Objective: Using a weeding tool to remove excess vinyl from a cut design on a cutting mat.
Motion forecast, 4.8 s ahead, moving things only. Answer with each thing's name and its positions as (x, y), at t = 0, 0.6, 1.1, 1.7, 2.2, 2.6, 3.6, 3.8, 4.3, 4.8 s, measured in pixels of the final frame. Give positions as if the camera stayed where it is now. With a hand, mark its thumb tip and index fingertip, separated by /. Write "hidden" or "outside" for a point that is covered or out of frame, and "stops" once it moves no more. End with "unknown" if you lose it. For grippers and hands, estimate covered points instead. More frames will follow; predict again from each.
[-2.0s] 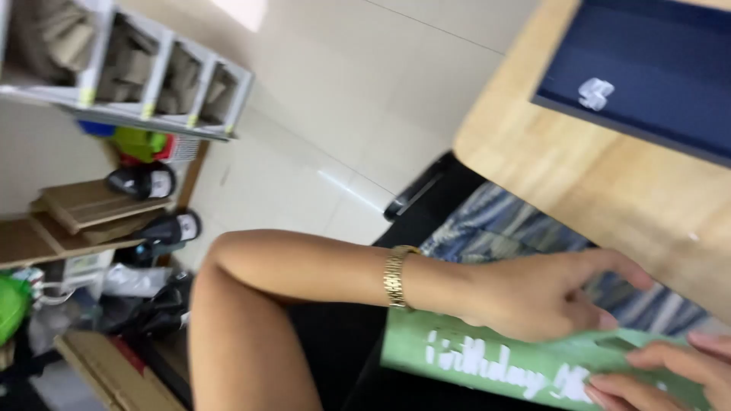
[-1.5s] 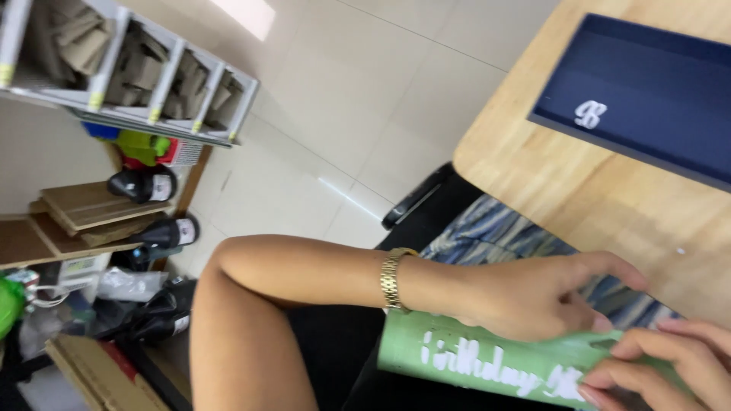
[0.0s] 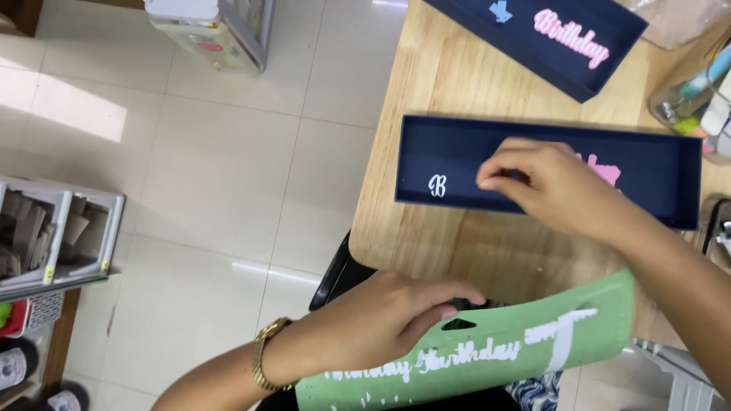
green cutting mat: (474, 352) (437, 297) (444, 310) (511, 376) (540, 401) outside outside stops
left hand: (454, 311)/(480, 302) (407, 267)/(430, 257) (408, 271)/(429, 261) (493, 326)/(503, 339) (529, 349)/(514, 375) (542, 388)/outside (544, 398)/outside stops
right hand: (484, 181)/(482, 189) (451, 185)/(455, 184) (478, 169)/(465, 163) outside/(603, 388) outside/(600, 409) outside outside outside outside outside

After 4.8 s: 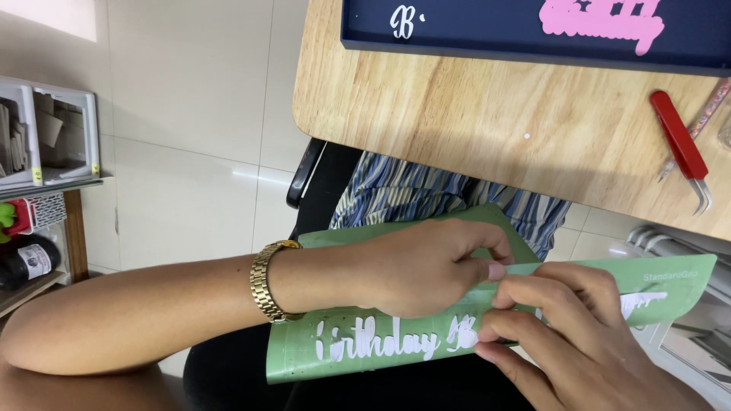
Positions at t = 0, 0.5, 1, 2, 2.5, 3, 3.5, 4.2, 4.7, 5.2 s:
green cutting mat: (471, 314) (468, 312) (468, 306) (470, 288) (463, 280) (465, 283) (464, 279) (478, 274) (471, 276) (462, 253)
white letter i stem: hidden hidden hidden hidden hidden hidden hidden (555, 271) (525, 241) (507, 218)
left hand: (500, 266)/(500, 284) (502, 262)/(498, 282) (503, 256)/(506, 275) (487, 230)/(491, 250) (479, 222)/(485, 240) (484, 226)/(488, 244) (482, 220)/(484, 240) (465, 223)/(496, 254) (513, 243)/(516, 244) (495, 214)/(494, 219)
right hand: (483, 340)/(488, 329) (487, 335)/(491, 329) (487, 336)/(498, 343) (480, 299)/(476, 304) (476, 295)/(477, 300) (479, 301)/(486, 293) (486, 286)/(483, 303) (561, 264)/(565, 264) (529, 235)/(530, 237) (511, 221)/(513, 217)

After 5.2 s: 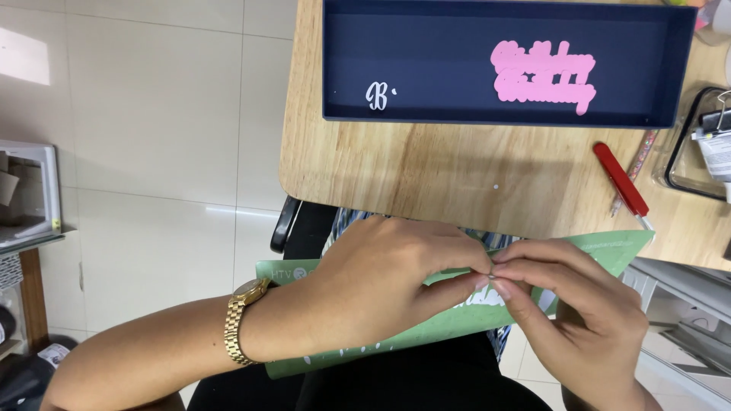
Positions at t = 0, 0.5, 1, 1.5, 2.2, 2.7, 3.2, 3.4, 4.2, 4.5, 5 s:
green cutting mat: (457, 316) (438, 289) (345, 251) (272, 243) (277, 246) (280, 249) (279, 250) (279, 251) (273, 252) stops
white letter i stem: (491, 277) (444, 167) (409, 83) (400, 106) (393, 113) (380, 112) (382, 130) (382, 134) (390, 127) (389, 126) (390, 132)
left hand: (482, 279)/(481, 282) (442, 266)/(426, 246) (297, 265)/(279, 248) (180, 277)/(161, 258) (189, 272)/(171, 256) (189, 273)/(169, 256) (185, 274)/(168, 257) (184, 272)/(167, 259) (179, 277)/(155, 266) stops
right hand: (494, 276)/(496, 273) (587, 282)/(577, 270) (424, 79)/(429, 100) (407, 99)/(412, 110) (405, 109)/(400, 114) (386, 106)/(392, 117) (387, 135)/(386, 135) (391, 138)/(386, 139) (403, 122)/(407, 137) (403, 126)/(412, 139) (389, 141)/(392, 143)

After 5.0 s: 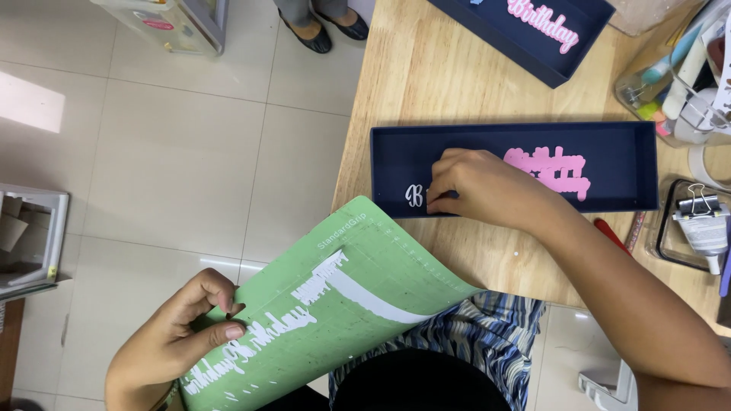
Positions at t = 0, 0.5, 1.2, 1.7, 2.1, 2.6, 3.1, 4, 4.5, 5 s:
green cutting mat: (322, 306) (328, 304) (519, 325) (605, 320) (622, 324) (602, 341) (587, 334) (627, 349) (626, 352) (616, 348)
left hand: (239, 328)/(222, 317) (245, 327)/(231, 315) (477, 306)/(485, 300) (581, 276)/(608, 263) (603, 284)/(623, 275) (587, 290)/(599, 277) (576, 283)/(585, 266) (619, 315)/(641, 295) (620, 319)/(646, 295) (608, 307)/(631, 282)
right hand: (428, 209)/(429, 210) (439, 202)/(437, 204) (655, 306)/(667, 260) (718, 321)/outside (563, 325)/(577, 321) (554, 325)/(562, 320) (545, 321)/(551, 319) (596, 359)/(610, 365) (603, 362)/(611, 372) (582, 356)/(595, 368)

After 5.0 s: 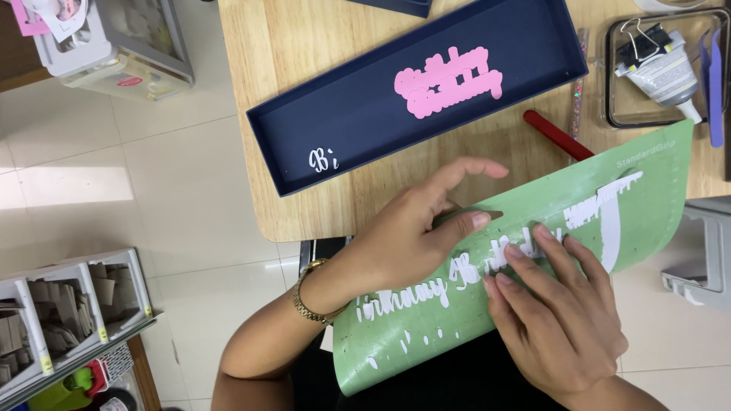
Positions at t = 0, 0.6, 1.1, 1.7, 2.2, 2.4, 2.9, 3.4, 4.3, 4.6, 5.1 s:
green cutting mat: (500, 257) (503, 255) (505, 256) (497, 251) (493, 250) (490, 250) (489, 250) (491, 250) (455, 226) (292, 271) (365, 281)
red curved tweezers: (562, 138) (562, 138) (562, 138) (562, 138) (562, 138) (562, 138) (562, 138) (562, 138) (562, 138) (562, 138) (639, 145)
left hand: (483, 215)/(506, 178) (485, 217)/(510, 177) (492, 217)/(515, 181) (478, 211)/(499, 169) (477, 217)/(500, 162) (476, 218)/(498, 159) (477, 216)/(498, 161) (477, 216)/(500, 159) (414, 202)/(436, 138) (198, 276)/(219, 252) (301, 256)/(322, 245)
right hand: (487, 273)/(501, 282) (492, 275)/(500, 275) (494, 268)/(504, 273) (493, 275)/(508, 277) (488, 272)/(490, 269) (490, 272)/(493, 275) (506, 267)/(506, 272) (506, 267)/(507, 272) (547, 330)/(553, 308) (660, 190)/(660, 189) (625, 162)/(640, 137)

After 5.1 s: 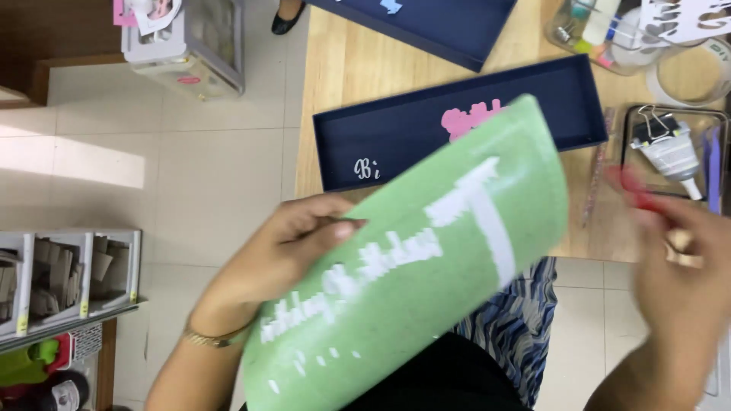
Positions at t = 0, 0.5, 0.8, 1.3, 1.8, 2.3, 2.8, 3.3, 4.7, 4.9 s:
green cutting mat: (400, 263) (491, 323) (476, 315) (481, 315) (482, 313) (483, 312) (482, 311) (479, 341) (477, 346) (477, 347)
red curved tweezers: (645, 200) (548, 397) (537, 378) (530, 384) (522, 383) (519, 381) (515, 381) (660, 379) (634, 360) (632, 358)
left hand: (351, 230)/(369, 225) (498, 282)/(516, 284) (495, 277)/(512, 276) (497, 277)/(512, 278) (497, 275)/(514, 270) (497, 274)/(512, 272) (495, 273)/(512, 271) (530, 304)/(549, 287) (526, 306)/(539, 280) (523, 305)/(535, 280)
right hand: (631, 223)/(646, 204) outside/(560, 405) (539, 396)/(551, 385) (531, 401)/(544, 391) (527, 403)/(545, 391) (531, 400)/(541, 389) (523, 402)/(540, 390) (682, 405)/(675, 361) (591, 375)/(587, 347) (581, 376)/(580, 345)

